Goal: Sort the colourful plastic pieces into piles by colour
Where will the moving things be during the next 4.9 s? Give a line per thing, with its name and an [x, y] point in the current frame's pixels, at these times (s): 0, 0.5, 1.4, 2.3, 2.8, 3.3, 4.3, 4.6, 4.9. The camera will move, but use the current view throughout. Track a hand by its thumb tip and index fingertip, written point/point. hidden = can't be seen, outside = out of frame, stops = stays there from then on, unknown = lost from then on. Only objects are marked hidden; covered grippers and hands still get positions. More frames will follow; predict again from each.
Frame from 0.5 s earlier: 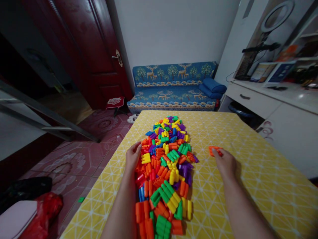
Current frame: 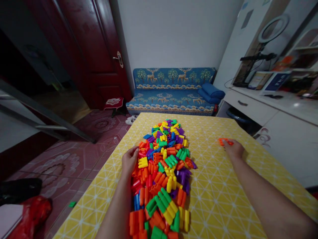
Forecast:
pair of orange plastic pieces: [219, 146] [223, 137] [224, 134] [217, 131] stops
pair of orange plastic pieces: hidden hidden hidden [188, 163] [190, 163] [183, 168] [202, 154] [219, 157] [218, 155]

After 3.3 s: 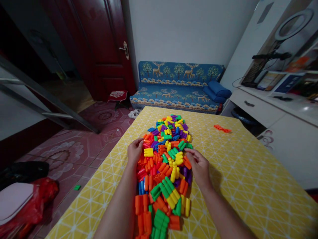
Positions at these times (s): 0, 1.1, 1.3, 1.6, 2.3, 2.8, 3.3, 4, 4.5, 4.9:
pair of orange plastic pieces: [188, 160] [207, 148] [222, 152] [222, 151] [222, 131] stops
handful of orange plastic pieces: hidden hidden hidden hidden hidden hidden [161, 152] [158, 153] [159, 154] [161, 163]
right hand: [188, 153]/[186, 151] [207, 143]/[208, 142] [230, 149]/[234, 146] [213, 164]/[219, 155] [209, 137]/[216, 133] [206, 144]/[211, 139] [171, 151]/[165, 145] [157, 152]/[157, 151] [162, 152]/[155, 151] [170, 160]/[164, 154]

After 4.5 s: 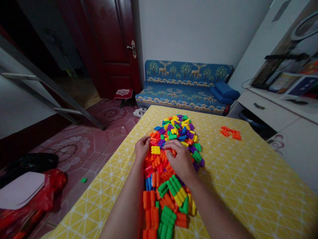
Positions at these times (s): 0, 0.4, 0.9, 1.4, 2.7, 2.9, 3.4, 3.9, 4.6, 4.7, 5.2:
handful of orange plastic pieces: [170, 151] [173, 160] [169, 160] [169, 160] [162, 162] [166, 156] [176, 148] [188, 149] [200, 148] [206, 146] [224, 148]
purple plastic piece: hidden hidden hidden hidden hidden hidden [176, 164] [180, 166] [182, 159] [185, 157] [185, 158]
left hand: [149, 139]/[150, 137] [148, 139]/[150, 137] [149, 139]/[150, 137] [149, 139]/[150, 137] [149, 139]/[150, 137] [149, 139]/[150, 137] [149, 139]/[150, 137] [149, 139]/[150, 137] [161, 136]/[160, 137] [175, 146]/[172, 149] [194, 161]/[180, 168]
right hand: [170, 150]/[163, 149] [178, 159]/[171, 153] [183, 156]/[181, 148] [178, 155]/[175, 153] [158, 162]/[157, 161] [153, 165]/[150, 158] [171, 147]/[173, 144] [184, 147]/[184, 146] [193, 146]/[191, 145] [196, 145]/[194, 144] [207, 144]/[203, 144]

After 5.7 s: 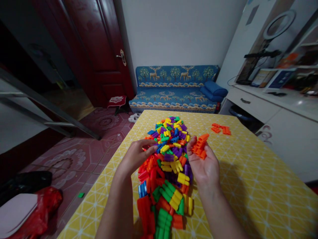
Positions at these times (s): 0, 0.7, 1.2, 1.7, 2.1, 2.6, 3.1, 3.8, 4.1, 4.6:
handful of orange plastic pieces: [200, 146] [224, 142] [223, 140] [225, 131] stops
handful of yellow plastic pieces: [172, 167] [172, 167] [172, 167] [172, 167] [172, 167] [172, 167] [172, 167] [169, 166] [166, 164] [173, 159]
left hand: [157, 146]/[156, 145] [140, 144]/[141, 144] stops
right hand: [203, 144]/[203, 139] [221, 141]/[227, 137] [216, 152]/[221, 146] [215, 138]/[221, 134] [211, 142]/[218, 137] [192, 157]/[189, 150] [189, 159]/[189, 150] [171, 170]/[163, 163] [167, 166]/[161, 162] [173, 155]/[168, 150]

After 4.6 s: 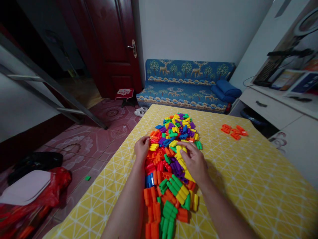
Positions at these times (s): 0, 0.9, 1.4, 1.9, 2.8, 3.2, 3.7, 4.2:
handful of orange plastic pieces: [236, 134] [236, 134] [236, 134] [236, 134] [236, 134] [236, 132] [243, 131] [245, 137]
handful of yellow plastic pieces: [181, 155] [179, 160] [180, 165] [216, 150] [202, 129] [206, 128] stops
right hand: [183, 151]/[177, 146] [180, 168]/[172, 156] [182, 161]/[178, 155] [223, 151]/[223, 145] [206, 136]/[203, 128] [212, 127]/[210, 122] [227, 130]/[226, 127] [210, 132]/[208, 126]

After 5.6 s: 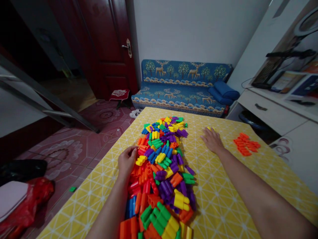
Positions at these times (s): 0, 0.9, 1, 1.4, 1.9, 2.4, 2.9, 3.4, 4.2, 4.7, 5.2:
yellow plastic piece: [169, 173] [169, 173] [169, 173] [169, 173] [165, 163] [158, 156] [158, 160] [162, 166] [169, 170] [196, 156] [211, 152]
yellow plastic piece: [181, 200] [181, 200] [181, 200] [181, 200] [181, 200] [181, 200] [175, 195] [176, 180] [172, 180] [198, 162] [204, 157]
left hand: [136, 149]/[138, 148] [136, 149]/[138, 148] [136, 149]/[138, 147] [136, 149]/[138, 148] [141, 149]/[146, 145] [165, 160]/[164, 156] [163, 163]/[161, 159] [165, 168]/[167, 162] [175, 183]/[172, 169] [160, 155]/[160, 151] [139, 150]/[139, 149]
right hand: [202, 136]/[203, 131] [203, 149]/[206, 143] [200, 155]/[203, 148] [180, 177]/[176, 168] [172, 171]/[173, 162] [176, 171]/[176, 162] [180, 204]/[173, 185] [180, 181]/[174, 168] [174, 174]/[170, 161] [202, 159]/[197, 151] [211, 162]/[212, 151]

